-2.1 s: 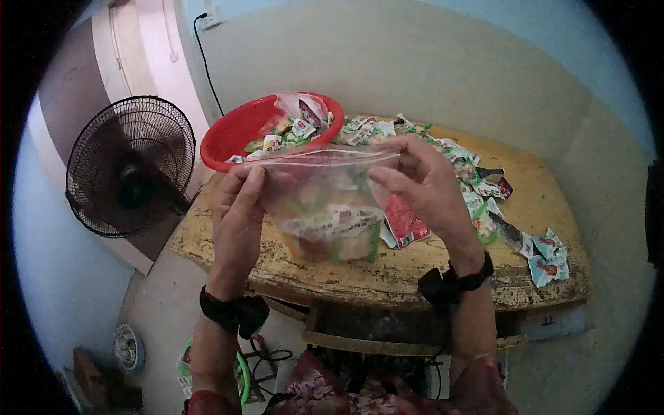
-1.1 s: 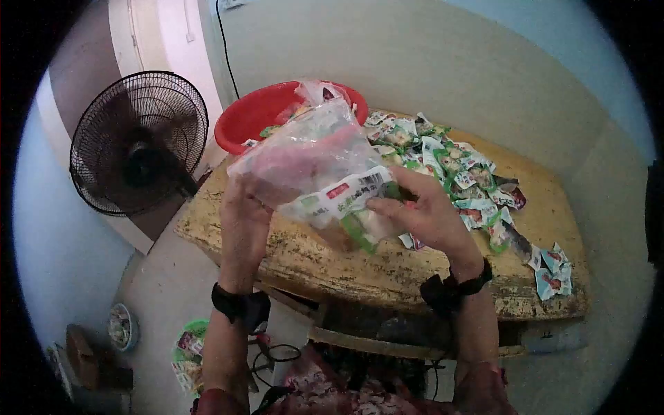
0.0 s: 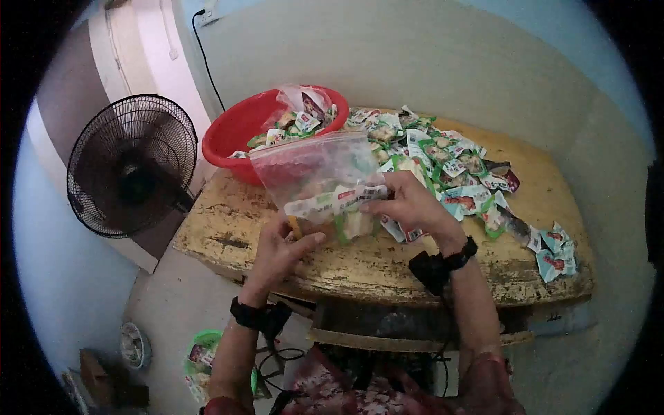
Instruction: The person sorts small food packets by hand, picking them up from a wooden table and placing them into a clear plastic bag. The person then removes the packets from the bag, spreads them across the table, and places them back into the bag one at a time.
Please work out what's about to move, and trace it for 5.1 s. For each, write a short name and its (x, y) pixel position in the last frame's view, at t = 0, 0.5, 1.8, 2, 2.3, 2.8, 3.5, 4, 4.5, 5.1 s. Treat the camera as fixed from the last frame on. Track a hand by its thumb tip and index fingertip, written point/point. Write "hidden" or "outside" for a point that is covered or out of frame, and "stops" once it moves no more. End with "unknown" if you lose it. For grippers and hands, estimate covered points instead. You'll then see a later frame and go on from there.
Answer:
clear zip bag of snack packets: (324, 189) (332, 182) (343, 192) (341, 203) (337, 220) (357, 223) (218, 267) (184, 366) (207, 381) (215, 379)
left hand: (320, 237)/(312, 209) (280, 170)/(294, 160) (286, 153)/(289, 155) (286, 163)/(290, 155) (297, 198)/(303, 187) (362, 235)/(371, 197) (189, 264)/(197, 263) (165, 360)/(171, 361) (197, 382)/(199, 387) (186, 344)/(182, 339)
right hand: (361, 210)/(354, 194) (368, 184)/(360, 173) (392, 140)/(388, 145) (383, 158)/(382, 161) (378, 190)/(368, 189) (377, 201)/(365, 200) (361, 210)/(357, 208) (368, 213)/(365, 209) (371, 210)/(367, 209) (359, 219)/(355, 217)

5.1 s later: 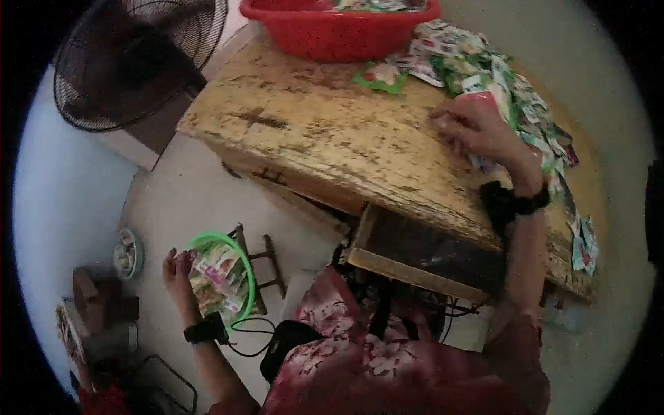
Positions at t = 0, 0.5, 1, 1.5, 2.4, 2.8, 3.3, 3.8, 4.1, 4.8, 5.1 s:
clear zip bag: hidden hidden hidden (452, 246) (469, 238) (520, 258) (535, 263) (481, 255) (480, 258) (470, 233) (469, 234)
small green-edged snack packet: hidden hidden (524, 125) (524, 125) (524, 125) (524, 125) (524, 125) (524, 125) (524, 125) (524, 125) (525, 103)
left hand: (180, 255)/(175, 248) (423, 300)/(436, 275) (470, 290)/(465, 271) (418, 216)/(410, 184) (419, 213)/(402, 168) (494, 319)/(504, 289) (487, 263)/(487, 259) (433, 218)/(424, 210) (414, 217)/(415, 208) (408, 192)/(418, 179) (415, 203)/(422, 173)
right hand: (444, 125)/(435, 121) (549, 99)/(534, 80) (556, 209)/(549, 196) (545, 261)/(533, 248) (526, 250)/(525, 232) (548, 247)/(545, 224) (502, 287)/(539, 232) (546, 250)/(546, 235) (570, 204)/(566, 196) (524, 117)/(530, 104) (544, 102)/(546, 103)

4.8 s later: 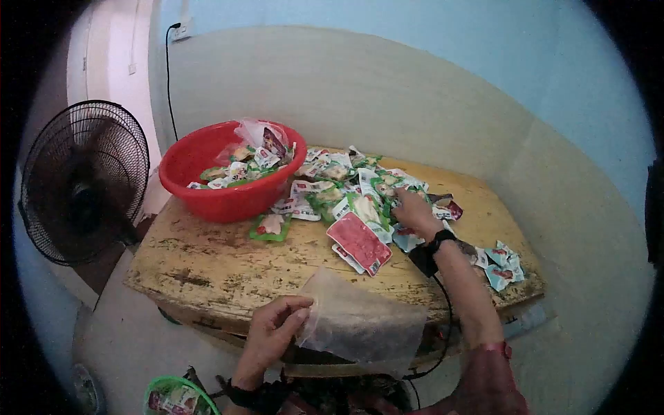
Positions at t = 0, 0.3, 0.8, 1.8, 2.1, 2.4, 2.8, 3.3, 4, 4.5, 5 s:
clear zip bag: (361, 324) (359, 325) (403, 311) (277, 286) (286, 281) (287, 279) (290, 282) (289, 281) (280, 283) (274, 283) (271, 285)
small green-edged snack packet: (396, 203) (396, 195) (343, 252) (279, 280) (280, 285) (279, 284) (278, 283) (279, 283) (277, 288) stops
light blue snack packet: (407, 237) (407, 237) (407, 237) (407, 237) (405, 241) (402, 246) (411, 258) (489, 239) (497, 235) stops
white and purple snack packet: hidden hidden hidden (389, 232) (389, 232) (389, 232) (389, 232) (389, 232) (389, 232) (358, 220) (376, 226)
left hand: (303, 313)/(309, 302) (310, 319)/(309, 297) (371, 335)/(356, 286) (298, 301)/(293, 248) (298, 303)/(296, 255) (300, 305)/(297, 255) (306, 305)/(297, 259) (303, 308)/(298, 261) stops
right hand: (396, 209)/(398, 194) (405, 190)/(408, 188) (386, 221)/(373, 202) (303, 278)/(293, 254) (403, 239)/(401, 221) (401, 266)/(404, 235) (419, 276)/(408, 264) (499, 248)/(495, 227) (420, 238)/(418, 227) (375, 237)/(373, 218) (346, 208)/(346, 198)

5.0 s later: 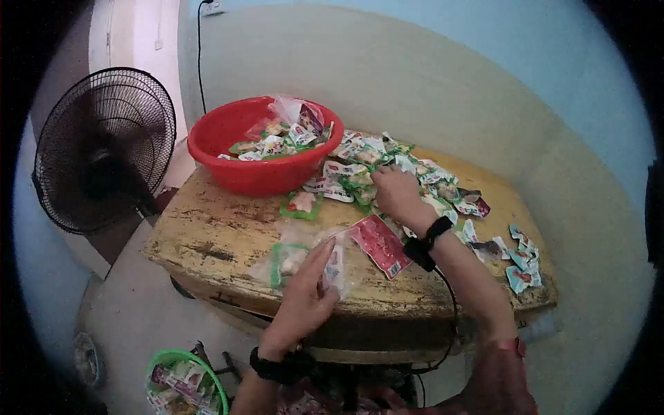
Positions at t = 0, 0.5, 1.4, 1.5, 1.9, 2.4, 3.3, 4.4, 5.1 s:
clear zip bag: (301, 264) (301, 262) (340, 270) (345, 271) (341, 265) (341, 265) (352, 268) (361, 261) (366, 267)
small green-edged snack packet: (301, 267) (302, 265) (327, 280) (329, 281) (327, 283) (325, 279) (334, 282) (350, 282) (342, 282)
small green-edged snack packet: (363, 179) (372, 172) (397, 288) (370, 279) (354, 262) (355, 259) (343, 258) (347, 241) (355, 243)
white and purple snack packet: (409, 214) (422, 220) stops
left hand: (332, 292)/(331, 240) (333, 293)/(331, 241) (376, 315)/(391, 264) (387, 317)/(402, 266) (395, 314)/(408, 263) (391, 306)/(398, 255) (332, 294)/(330, 275) (351, 285)/(353, 260) (339, 285)/(334, 250)
right hand: (380, 193)/(380, 183) (386, 171)/(387, 167) (414, 270)/(410, 265) (406, 270)/(402, 261) (393, 278)/(389, 248) (396, 261)/(396, 249) (369, 284)/(369, 248) (372, 246)/(371, 237) (404, 254)/(403, 234)

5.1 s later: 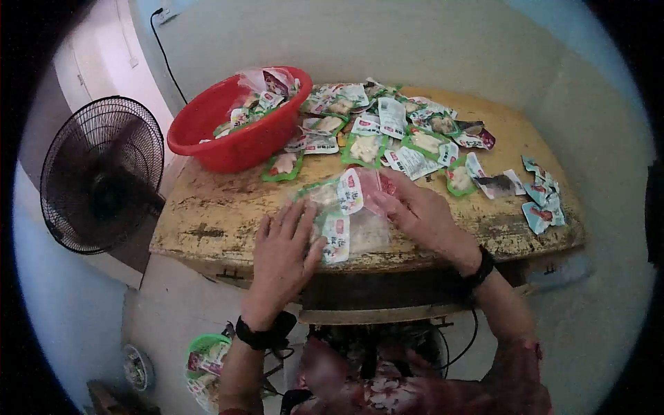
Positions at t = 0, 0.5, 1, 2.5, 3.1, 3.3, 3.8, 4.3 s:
clear zip bag: (344, 218) (338, 220) (328, 220) (291, 209) (310, 217) (309, 216) (310, 215) (312, 208)
small green-edged snack packet: (324, 239) (322, 240) (319, 245) (273, 240) (288, 232) (290, 235) (285, 233) (275, 237)
small green-edged snack packet: (332, 195) (329, 197) (322, 199) (262, 193) (276, 198) stops
left hand: (321, 241)/(310, 206) (318, 245)/(305, 208) (316, 246)/(300, 211) (248, 227)/(240, 193) (302, 241)/(277, 198) (302, 245)/(281, 201) (304, 246)/(282, 204) (352, 260)/(350, 220)
right hand: (378, 198)/(383, 177) (353, 200)/(366, 154) (357, 186)/(360, 180) (352, 169)/(351, 140) (365, 199)/(361, 169) (383, 195)/(377, 173) (402, 178)/(402, 168) (388, 197)/(402, 177)

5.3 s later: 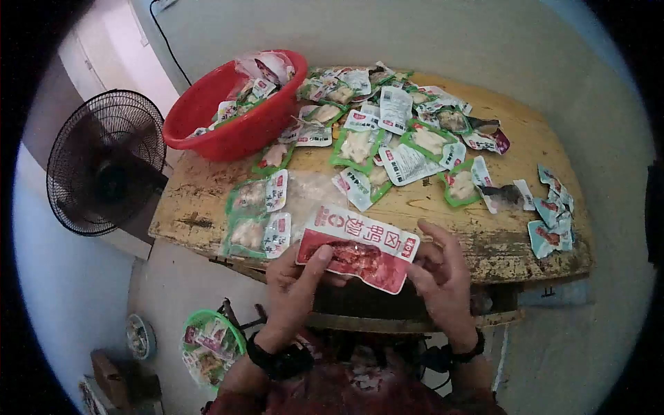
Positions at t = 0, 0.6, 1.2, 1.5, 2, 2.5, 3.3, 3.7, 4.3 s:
clear zip bag: (282, 213) (279, 216) (278, 216) (271, 220) (261, 229) (255, 232) (288, 221) stops
small green-edged snack packet: (256, 234) (256, 234) (256, 234) (253, 235) (233, 240) (252, 261) hidden hidden hidden
small green-edged snack packet: (257, 194) (257, 194) (257, 194) (258, 197) (257, 203) (256, 204) (274, 200) stops
red snack packet: (358, 248) (407, 232) (395, 236) (374, 237) (297, 236) (260, 234) stops
white and purple snack packet: (415, 163) (415, 163) (415, 163) (415, 163) (415, 163) (415, 163) (415, 163) (405, 164) (435, 173)
left hand: (326, 249)/(335, 238) (346, 250)/(320, 228) (332, 256)/(326, 249) (329, 256)/(328, 243) (329, 283)/(326, 261) (320, 272)/(318, 259) (298, 246)/(299, 243) (302, 247)/(303, 242) (303, 250)/(302, 247)
right hand: (407, 270)/(419, 230) (431, 255)/(442, 234) (425, 256)/(430, 235) (398, 257)/(403, 233) (331, 255)/(320, 238) (291, 252)/(272, 224) (408, 194)/(403, 169) (405, 190)/(408, 163) (475, 149)/(474, 158)

